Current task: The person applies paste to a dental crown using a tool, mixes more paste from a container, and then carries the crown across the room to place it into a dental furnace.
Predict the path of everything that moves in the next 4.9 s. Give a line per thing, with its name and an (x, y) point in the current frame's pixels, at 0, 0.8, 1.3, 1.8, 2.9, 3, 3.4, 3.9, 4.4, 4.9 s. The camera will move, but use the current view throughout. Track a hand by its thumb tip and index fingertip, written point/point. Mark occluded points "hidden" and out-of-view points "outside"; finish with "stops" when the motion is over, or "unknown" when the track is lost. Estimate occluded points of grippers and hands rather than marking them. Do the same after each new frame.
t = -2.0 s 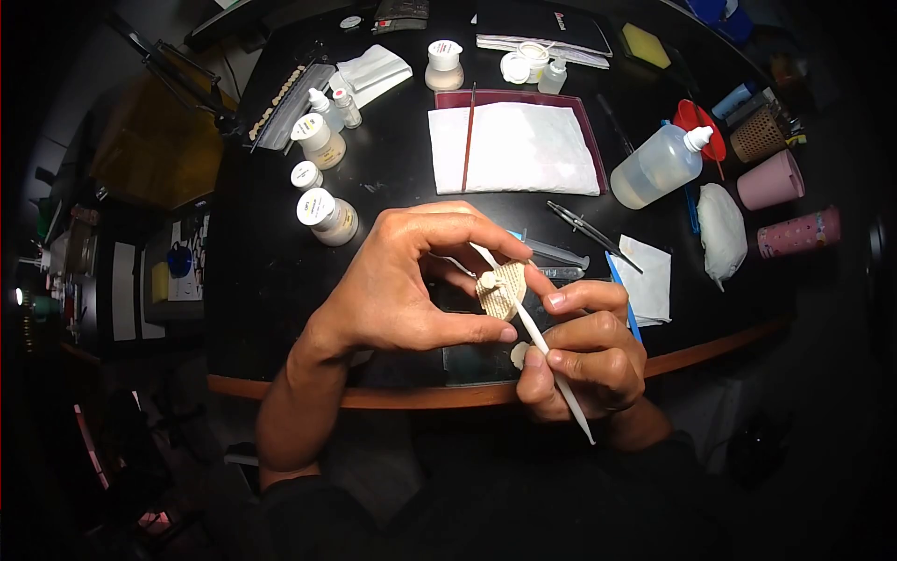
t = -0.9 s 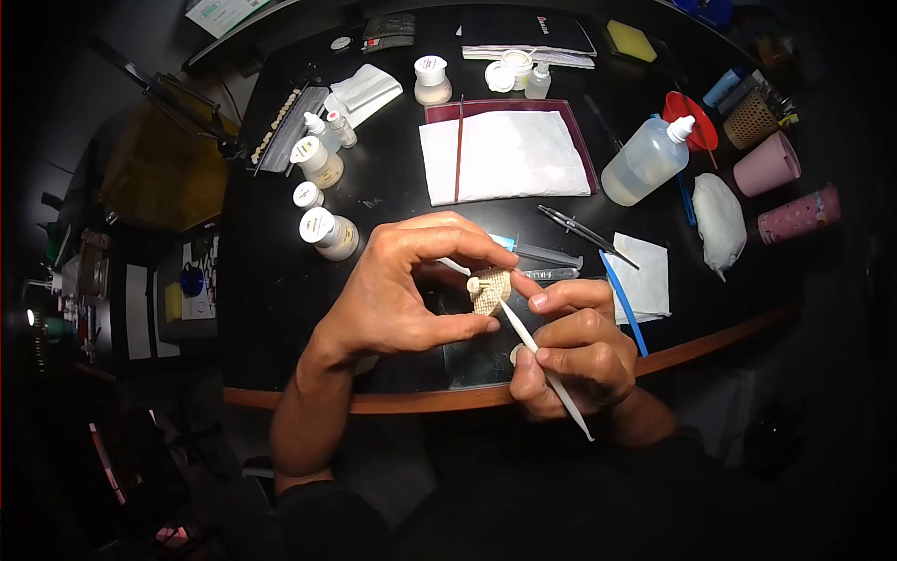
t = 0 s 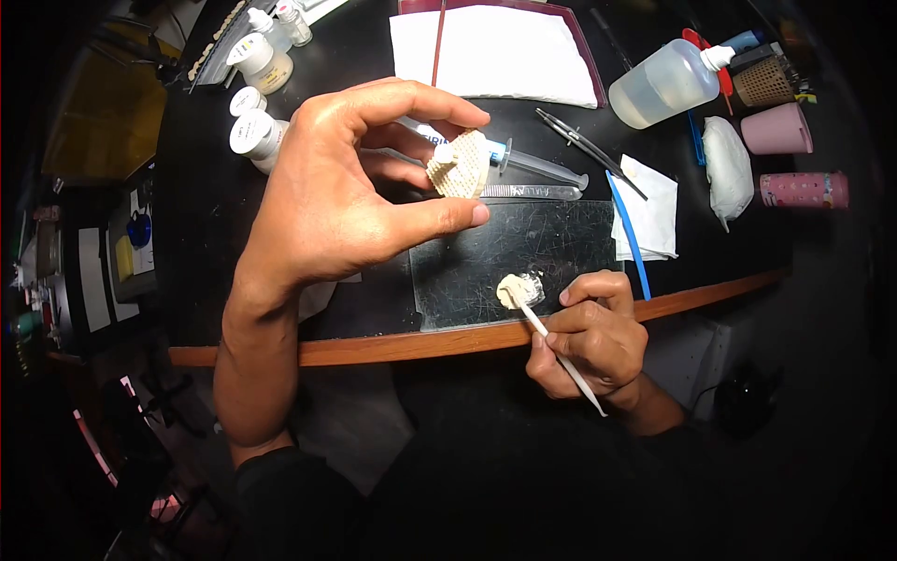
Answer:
honeycomb firing tray with dental crown: (458, 165) (482, 195) (486, 203) hidden (485, 205) (485, 204) (485, 205) (484, 205) (484, 204) (450, 172)
white spatula tool: (558, 352) (597, 289) (571, 293) (568, 296) (571, 292) (571, 292) (569, 296) (569, 297) (568, 297) (606, 293)
left hand: (468, 212)/(480, 123) (491, 252)/(507, 154) (496, 259)/(512, 159) unknown
right hand: (540, 330)/(565, 349) (561, 272)/(604, 275) (529, 273)/(575, 276) stops

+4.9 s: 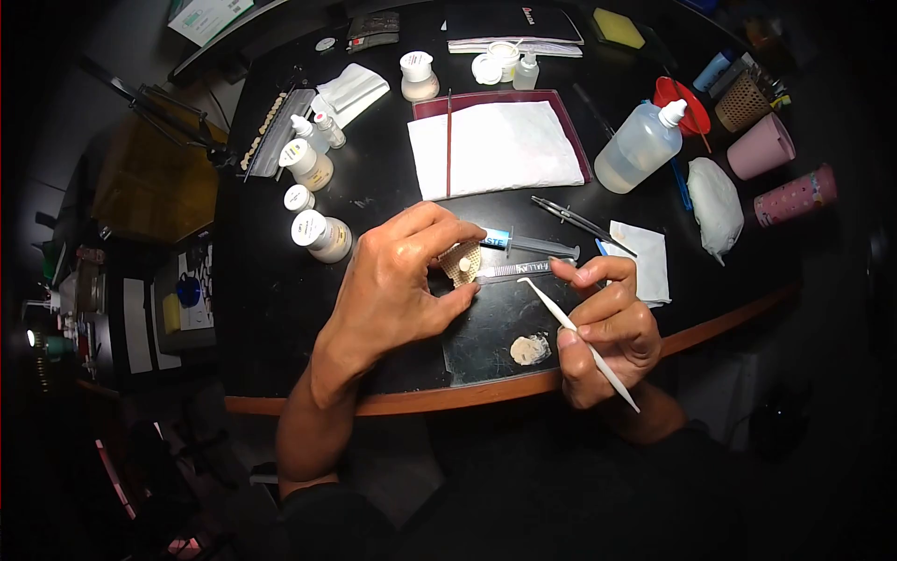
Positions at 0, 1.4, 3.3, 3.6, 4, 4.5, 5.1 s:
honeycomb firing tray with dental crown: (462, 262) (466, 265) (494, 295) (494, 295) (494, 295) (495, 295) (430, 244)
white spatula tool: (582, 341) (565, 394) (563, 349) (564, 349) (563, 349) (563, 349) (589, 348)
left hand: (469, 282)/(479, 236) (470, 288)/(487, 236) (504, 325)/(512, 266) (504, 330)/(512, 266) (503, 331)/(512, 265) (504, 325)/(512, 266) (447, 265)/(435, 215)
right hand: (558, 330)/(582, 333) (554, 379)/(568, 387) (533, 333)/(558, 333) (533, 333)/(559, 334) (534, 332)/(559, 333) (535, 333)/(558, 335) (570, 335)/(590, 339)

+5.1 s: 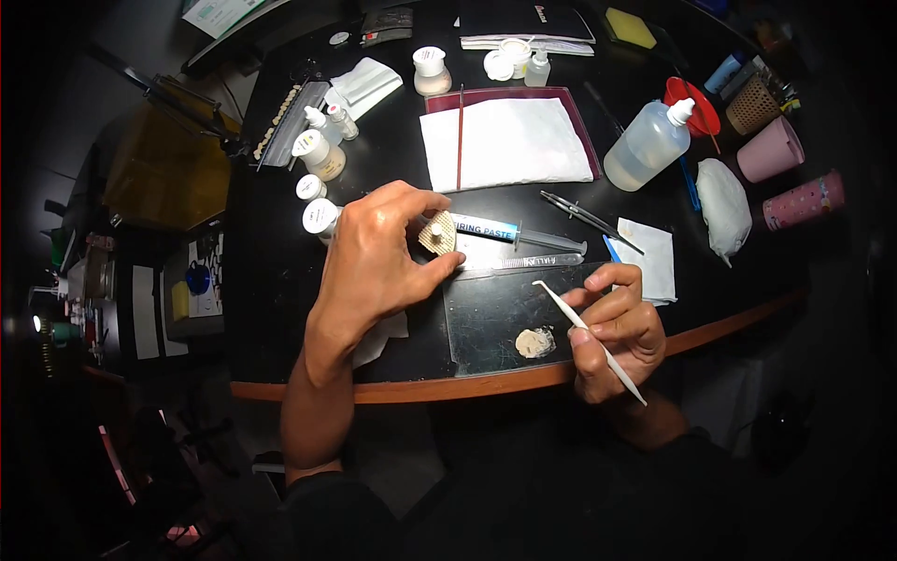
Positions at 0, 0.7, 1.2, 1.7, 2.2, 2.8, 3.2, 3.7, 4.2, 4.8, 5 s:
honeycomb firing tray with dental crown: (439, 234) (415, 248) stops
white spatula tool: (593, 341) (604, 343) (603, 333) (608, 320) (606, 317) (599, 318) (588, 325) (592, 383) (537, 407) (548, 417) (585, 338)
small powder jar with white lid: (322, 219) (322, 219) (322, 219) (322, 219) (271, 230) (417, 357) (415, 370) (425, 389) (429, 371) (430, 391) (431, 389)
left hand: (455, 256)/(444, 206) (440, 276)/(412, 227) (441, 281)/(412, 219) (317, 212)/(280, 184) (281, 207)/(264, 199) (436, 345)/(416, 324) (434, 357)/(417, 333) (376, 380)/(427, 352) (390, 363)/(415, 333) (376, 383)/(427, 357) (381, 376)/(430, 360)
right hand: (575, 328)/(594, 332) (588, 332)/(600, 335) (582, 330)/(591, 321) (590, 317)/(588, 324) (585, 314)/(587, 323) (574, 318)/(578, 327) (560, 331)/(565, 335) (546, 386)/(554, 378) (496, 402)/(504, 403) (508, 410)/(517, 411) (573, 332)/(573, 338)

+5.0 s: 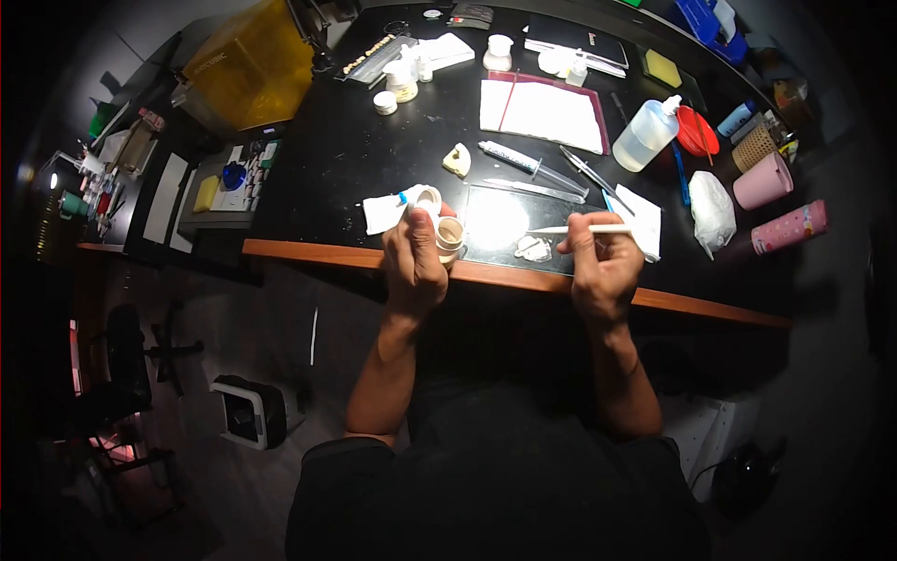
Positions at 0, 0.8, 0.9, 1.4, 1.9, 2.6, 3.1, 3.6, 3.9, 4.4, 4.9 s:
white spatula tool: (580, 229) (581, 226) (576, 228) (555, 258) (550, 266) (602, 253) (586, 257) (577, 257) (589, 244) (533, 269) (537, 278)
left hand: (416, 203)/(451, 223) (433, 210)/(453, 224) (434, 213)/(450, 223) (428, 204)/(457, 220) (429, 205)/(457, 219) (430, 210)/(451, 219) (431, 204)/(457, 222) (426, 204)/(456, 224) (426, 210)/(454, 223) (427, 207)/(454, 224) (436, 213)/(454, 221)
right hand: (571, 218)/(570, 230) (563, 219)/(562, 233) (560, 221)/(559, 235) (523, 252)/(528, 245) (520, 260)/(526, 251) (585, 242)/(583, 251) (569, 246)/(568, 257) (554, 248)/(553, 259) (567, 234)/(562, 245) (508, 266)/(514, 255) (512, 272)/(520, 264)

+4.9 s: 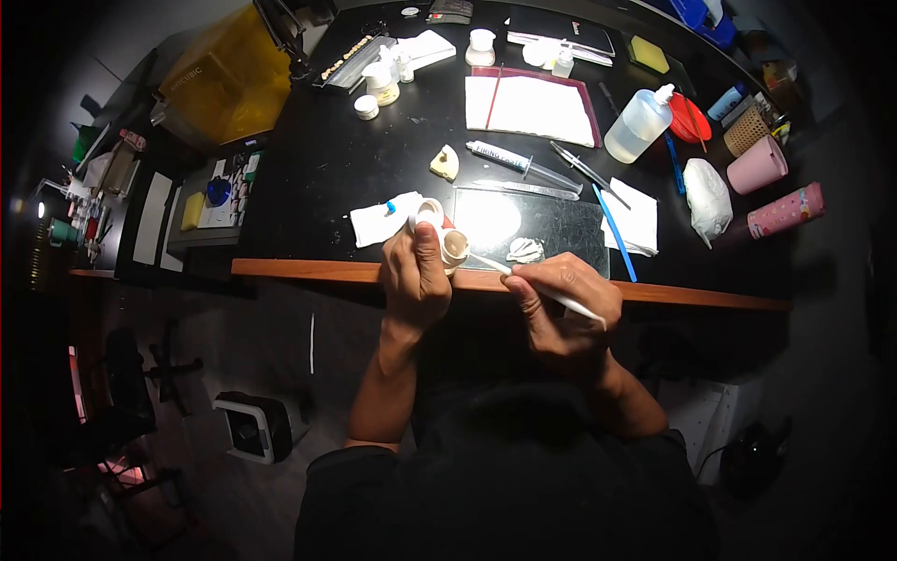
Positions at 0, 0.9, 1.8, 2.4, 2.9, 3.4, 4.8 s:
white spatula tool: (535, 286) (581, 220) (565, 218) (537, 258) (551, 261) (581, 218) (545, 262)
right hand: (509, 281)/(518, 273) (566, 210)/(564, 224) (552, 208)/(548, 224) (513, 257)/(514, 249) (519, 256)/(522, 247) (568, 208)/(563, 221) (528, 259)/(526, 253)

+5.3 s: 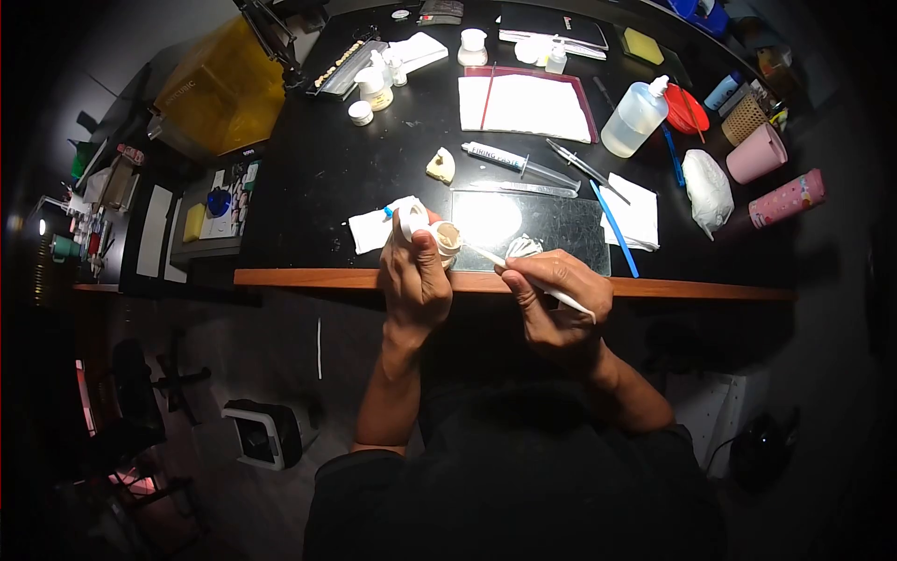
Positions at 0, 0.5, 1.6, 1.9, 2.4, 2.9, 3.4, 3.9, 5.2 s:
white spatula tool: (530, 278) (599, 246) (572, 269) (575, 256) (530, 275) (524, 279) (547, 260) (592, 234) (569, 223)
right hand: (508, 273)/(512, 264) (583, 237)/(580, 244) (554, 262)/(553, 268) (554, 249)/(548, 256) (502, 271)/(509, 256) (500, 275)/(506, 262) (523, 252)/(524, 251) (579, 223)/(576, 236) (552, 217)/(544, 223)

